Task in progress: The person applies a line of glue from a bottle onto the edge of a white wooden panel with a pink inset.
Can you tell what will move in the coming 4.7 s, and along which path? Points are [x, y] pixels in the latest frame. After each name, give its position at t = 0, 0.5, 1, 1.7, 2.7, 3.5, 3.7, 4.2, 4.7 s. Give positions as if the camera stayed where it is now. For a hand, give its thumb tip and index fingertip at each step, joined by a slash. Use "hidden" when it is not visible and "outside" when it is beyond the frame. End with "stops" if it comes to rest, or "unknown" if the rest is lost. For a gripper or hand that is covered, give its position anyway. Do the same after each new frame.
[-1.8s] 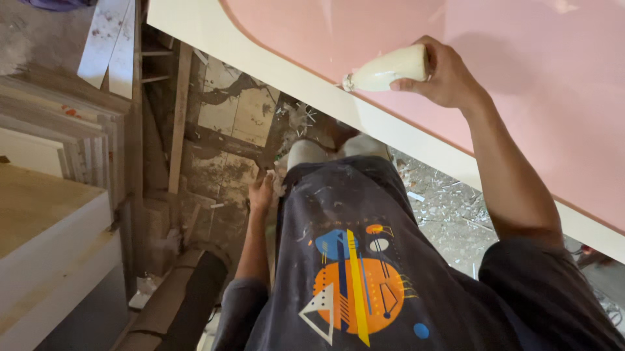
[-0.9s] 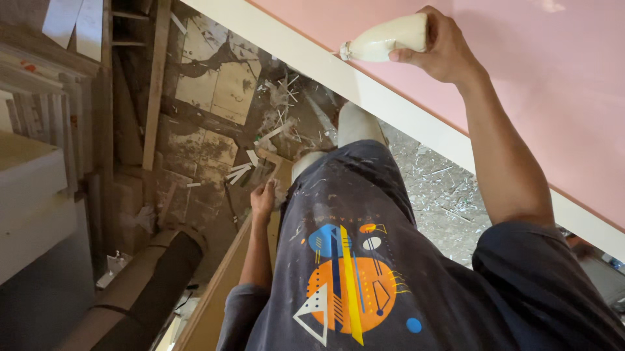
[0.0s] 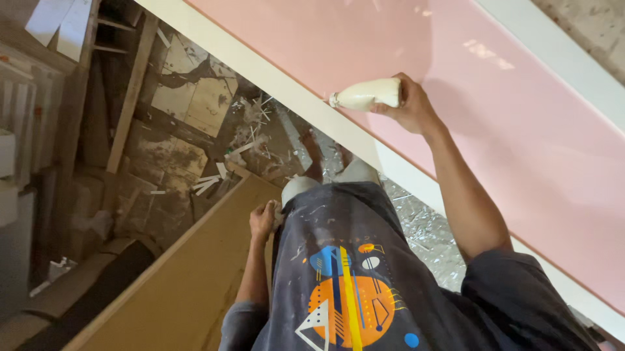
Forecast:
plastic glue bottle: [368, 95] [398, 122] [426, 148] [459, 174] [499, 188] [384, 96] [357, 76] [353, 76] [350, 79]
small crumpled white rag: [275, 212] [300, 222] [309, 236] [349, 265] [385, 272] [335, 240] [315, 224] [304, 213] [304, 211]
left hand: [272, 200]/[273, 206] [298, 212]/[296, 214] [307, 227]/[306, 230] [347, 255]/[344, 254] [385, 264]/[380, 264] [331, 230]/[331, 233] [312, 214]/[313, 218] [300, 199]/[303, 205] [301, 199]/[303, 205]
right hand: [372, 111]/[387, 88] [401, 137]/[416, 115] [429, 162]/[443, 140] [462, 187]/[478, 166] [502, 201]/[511, 177] [396, 97]/[394, 86] [368, 68]/[365, 64] [360, 79]/[362, 62] [352, 87]/[360, 63]

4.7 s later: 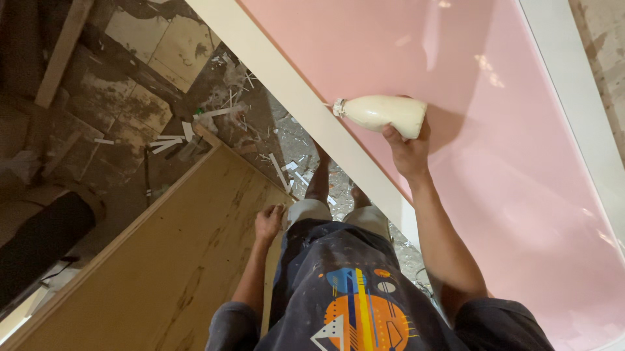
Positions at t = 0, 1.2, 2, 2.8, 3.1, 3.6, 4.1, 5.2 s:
plastic glue bottle: [383, 114] [403, 149] [426, 181] [450, 211] [460, 224] [472, 239] [483, 253] [496, 245]
small crumpled white rag: [283, 216] [291, 226] [308, 237] [324, 253] [333, 258] [345, 267] [352, 270] [362, 276]
left hand: [282, 204]/[282, 208] [291, 214]/[291, 218] [309, 225]/[307, 226] [326, 240]/[321, 241] [335, 245]/[330, 246] [349, 255]/[342, 255] [356, 259]/[348, 257] [367, 263]/[358, 261]
right hand: [383, 126]/[399, 98] [397, 165]/[417, 142] [419, 199]/[438, 176] [442, 232]/[461, 208] [449, 240]/[470, 220] [467, 257]/[482, 235] [476, 266]/[492, 249] [497, 255]/[502, 240]

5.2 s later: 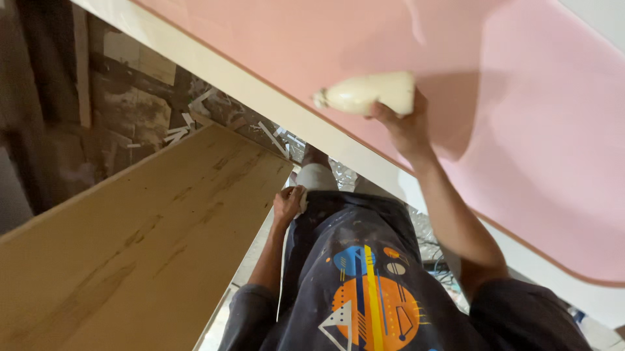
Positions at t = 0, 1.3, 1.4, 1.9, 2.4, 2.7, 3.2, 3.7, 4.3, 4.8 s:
plastic glue bottle: [368, 95] [299, 69] [302, 71] [328, 87] [355, 107] [366, 113] [383, 120] [396, 129] [412, 136] [422, 147]
left hand: [301, 185]/[300, 188] [292, 188]/[296, 192] [292, 188]/[296, 193] [296, 186]/[297, 189] [298, 187]/[299, 190] [301, 188]/[301, 191] [304, 189]/[304, 191] [305, 191]/[305, 193] [307, 192]/[306, 194] [308, 197]/[306, 199]
right hand: [368, 106]/[380, 86] [297, 83]/[314, 61] [300, 84]/[318, 64] [326, 104]/[343, 81] [352, 127]/[367, 100] [362, 132]/[379, 107] [380, 138]/[398, 117] [395, 146]/[410, 123] [405, 156]/[420, 128] [415, 164]/[432, 139]

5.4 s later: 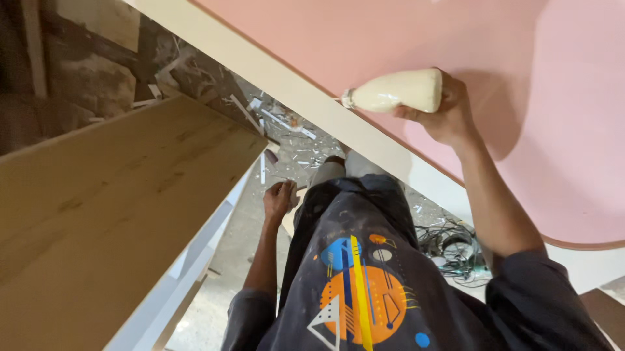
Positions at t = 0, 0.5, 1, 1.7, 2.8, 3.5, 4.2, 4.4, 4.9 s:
plastic glue bottle: [396, 93] [408, 106] [423, 119] [448, 139] [496, 173] [519, 185] [546, 207] [550, 211] [574, 230]
small crumpled white rag: [294, 198] [309, 221] [318, 235] [327, 246] [354, 259] [373, 264] [388, 269] [393, 272] [392, 267]
left hand: [289, 184]/[289, 186] [304, 207]/[306, 215] [313, 221]/[317, 225] [323, 233]/[326, 234] [351, 247]/[351, 254] [371, 251]/[370, 255] [387, 257]/[384, 258] [391, 259]/[389, 266] [392, 255]/[388, 254]
right hand: [392, 118]/[412, 88] [407, 125]/[421, 98] [421, 138]/[436, 114] [446, 158]/[461, 131] [495, 192]/[504, 166] [517, 205]/[528, 178] [542, 226]/[557, 204] [543, 230]/[562, 210] [564, 248]/[587, 223]

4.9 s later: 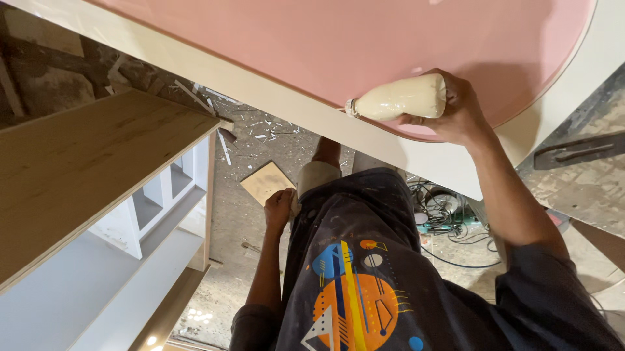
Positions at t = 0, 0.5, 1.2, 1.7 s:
plastic glue bottle: [400, 99] [432, 110] [422, 108] [376, 84]
right hand: [397, 125]/[411, 85] [426, 134]/[443, 102] [419, 133]/[435, 97] [378, 108]/[385, 74]

